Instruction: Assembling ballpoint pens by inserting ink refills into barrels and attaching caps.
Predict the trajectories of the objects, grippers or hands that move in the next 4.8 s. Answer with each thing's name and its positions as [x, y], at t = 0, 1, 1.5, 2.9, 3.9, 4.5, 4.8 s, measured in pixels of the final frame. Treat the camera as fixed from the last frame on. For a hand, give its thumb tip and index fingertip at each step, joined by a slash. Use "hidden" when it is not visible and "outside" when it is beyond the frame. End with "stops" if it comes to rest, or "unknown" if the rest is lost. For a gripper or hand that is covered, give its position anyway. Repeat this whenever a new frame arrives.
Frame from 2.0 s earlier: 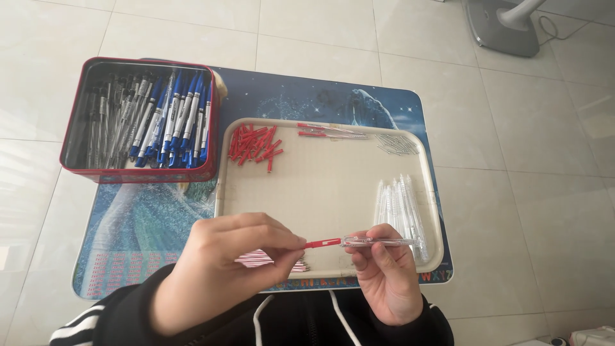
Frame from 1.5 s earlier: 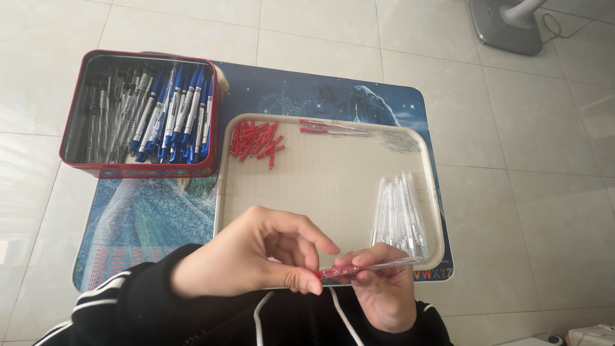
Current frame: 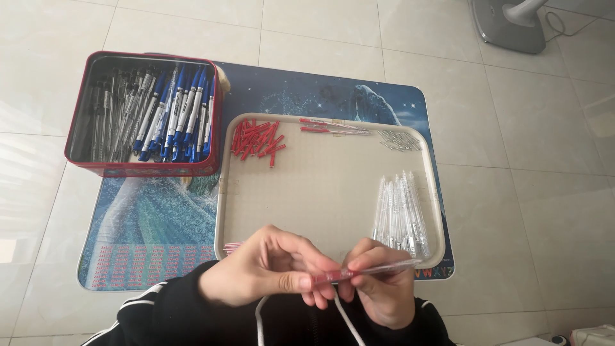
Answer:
clear pen barrel: [371, 271] [365, 270] [336, 129] stops
red pen clicker: [331, 278] [313, 261] hidden [311, 123] stops
red ink refill: hidden hidden hidden [264, 207] [260, 199] [330, 287] [362, 301]
small metal spring: hidden hidden hidden hidden [393, 148] [413, 245] [392, 252]
left hand: [311, 286]/[336, 277] [333, 266]/[332, 264] [318, 133]/[312, 144] [252, 215]/[247, 218] [248, 208]/[242, 216] [310, 305]/[339, 266] [346, 315]/[376, 282]
right hand: [355, 281]/[352, 271] [339, 271]/[337, 259] [354, 256]/[355, 228] [448, 188]/[448, 182] [402, 154]/[395, 151] [421, 247]/[417, 232] [399, 253]/[396, 239]

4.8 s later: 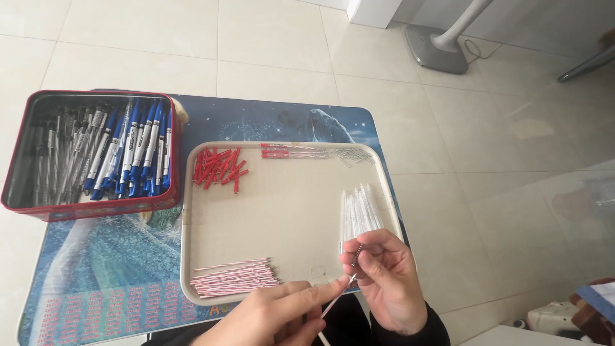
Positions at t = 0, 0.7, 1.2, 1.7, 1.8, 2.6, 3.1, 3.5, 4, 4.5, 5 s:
red ink refill: [332, 304] [325, 287] [310, 272] [301, 279] [301, 284] [304, 292] [351, 243] [349, 239] [339, 241] [342, 247] [337, 260]
small metal spring: [357, 256] [341, 262] [321, 252] [317, 254] [319, 259] [332, 268] hidden hidden hidden hidden hidden
clear pen barrel: hidden hidden [383, 225] [397, 199] [417, 218] [355, 242] [350, 243] [347, 239] [336, 241] [339, 247] [332, 262]
red pen clicker: hidden hidden hidden hidden hidden hidden hidden [215, 166] [279, 251] [286, 252] [306, 271]
left hand: [319, 320]/[343, 283] [314, 313]/[331, 268] [296, 299]/[314, 259] [293, 300]/[311, 261] [293, 305]/[313, 267] [296, 312]/[315, 286] [228, 190]/[224, 194] [211, 186]/[217, 192] [259, 261]/[252, 263] [273, 261]/[257, 263] [291, 284]/[299, 268]
right hand: [363, 255]/[359, 242] [357, 268]/[348, 240] [389, 226]/[386, 223] [402, 225]/[396, 216] [409, 232]/[399, 227] [346, 254]/[337, 254] [360, 240]/[353, 232] [353, 239]/[345, 233] [337, 244]/[326, 237] [333, 247]/[322, 240] [324, 266]/[312, 262]

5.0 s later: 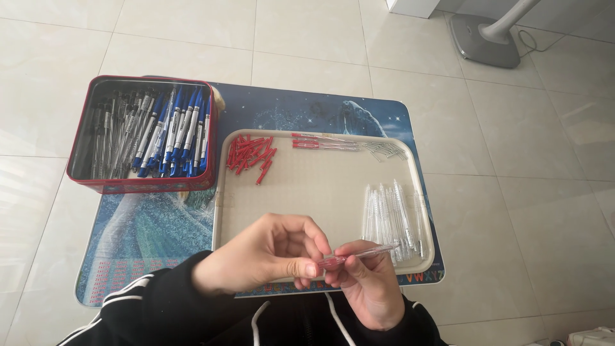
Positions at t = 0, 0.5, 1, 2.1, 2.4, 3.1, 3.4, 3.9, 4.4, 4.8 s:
red ink refill: [365, 254] [358, 253] [357, 256] [365, 259] [368, 256] [326, 140] stops
clear pen barrel: [360, 255] [354, 254] [353, 258] [360, 259] [364, 255] [324, 140] stops
red pen clicker: [332, 261] [324, 262] [317, 268] [323, 263] [328, 255] [306, 139] [302, 135] stops
red ink refill: hidden hidden hidden hidden hidden hidden hidden [257, 243] [259, 230] [258, 230]
left hand: [318, 271]/[326, 258] [306, 271]/[330, 260] [303, 268]/[326, 260] [305, 271]/[321, 259] [315, 252]/[325, 245] [296, 151]/[290, 151] [267, 241]/[264, 233] [253, 240]/[243, 247] [248, 232]/[241, 240] [248, 231]/[240, 239]
right hand: [350, 259]/[337, 254] [345, 258]/[335, 254] [339, 262]/[333, 262] [341, 263]/[336, 261] [337, 260]/[331, 238] [358, 257]/[349, 232] [371, 250]/[359, 237] [428, 206]/[420, 208] [407, 156]/[403, 158] [410, 156]/[404, 157]

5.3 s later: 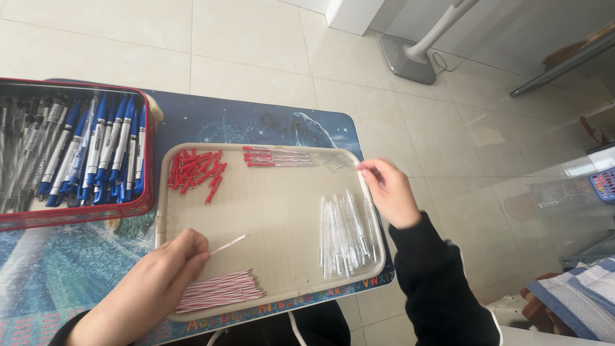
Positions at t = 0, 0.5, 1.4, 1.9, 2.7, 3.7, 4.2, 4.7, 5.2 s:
red ink refill: [215, 252] [297, 301] [301, 284] [284, 281] [282, 284] [283, 280] [333, 244] [331, 244] [329, 251]
small metal spring: [359, 168] [352, 266] [332, 266] [309, 267] [305, 270] [312, 269] hidden hidden hidden
clear pen barrel: hidden hidden hidden [374, 232] [379, 223] [314, 266] [330, 245] [326, 243] [325, 253]
red pen clicker: hidden hidden hidden hidden hidden [221, 197] [218, 185] [274, 254] [290, 270]
left hand: [204, 255]/[199, 263] [253, 317]/[284, 301] [267, 305]/[292, 288] [255, 295]/[280, 280] [256, 300]/[280, 284] [282, 303]/[284, 265] [211, 201]/[205, 207] [250, 264]/[256, 268] [269, 283]/[275, 280]
right hand: [366, 173]/[357, 171] [347, 269]/[349, 267] [328, 271]/[328, 266] [378, 237]/[377, 236] [379, 228]/[379, 232] [316, 261]/[310, 265] [340, 243]/[328, 239] [334, 242]/[321, 239] [328, 252]/[316, 249]

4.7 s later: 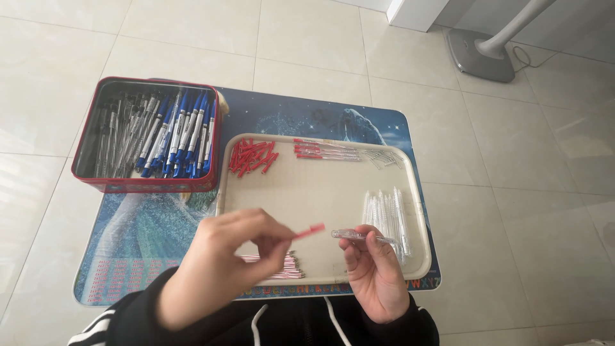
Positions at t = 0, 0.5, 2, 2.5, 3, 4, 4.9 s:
red ink refill: [368, 237] [365, 244] [359, 258] [359, 260] [365, 264] [335, 144] [325, 144]
clear pen barrel: [363, 236] [360, 245] [354, 259] [354, 261] [360, 265] [333, 143] [323, 144]
red pen clicker: [307, 233] [319, 247] [319, 268] [321, 268] [321, 278] [311, 142] [302, 142]
left hand: [286, 239]/[290, 243] [300, 257]/[306, 254] [303, 270]/[325, 261] [305, 266]/[323, 264] [310, 255]/[330, 266] [309, 144]/[303, 149] [268, 255]/[256, 249]
right hand: [371, 236]/[358, 231] [364, 244]/[352, 240] [343, 264]/[339, 260] [345, 264]/[339, 262] [344, 270]/[338, 269] [358, 252]/[346, 228] [354, 251]/[345, 232]

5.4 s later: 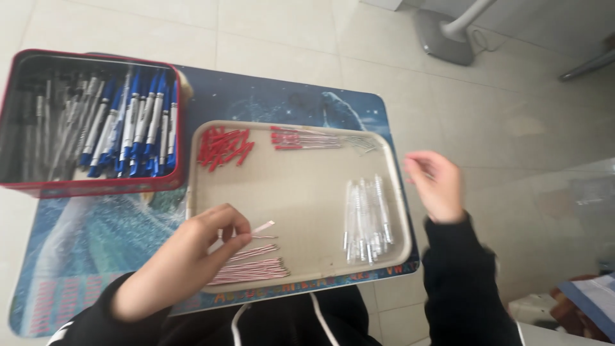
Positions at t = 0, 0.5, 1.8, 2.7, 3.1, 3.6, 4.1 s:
red ink refill: [245, 236] [243, 229] [332, 298] [327, 298] [313, 292] stops
small metal spring: hidden [375, 143] [362, 261] [347, 278] [333, 273] stops
clear pen barrel: hidden hidden [392, 212] [392, 212] [392, 212] [396, 210] [381, 241]
left hand: [249, 238]/[245, 245] [244, 232]/[241, 243] [332, 315]/[355, 287] [326, 311]/[344, 277] [317, 304]/[330, 275] stops
right hand: [407, 164]/[407, 160] [374, 145]/[378, 144] [367, 264]/[363, 245] [353, 277]/[347, 269] [399, 226]/[396, 220] [396, 222]/[397, 216] [374, 247]/[367, 238]

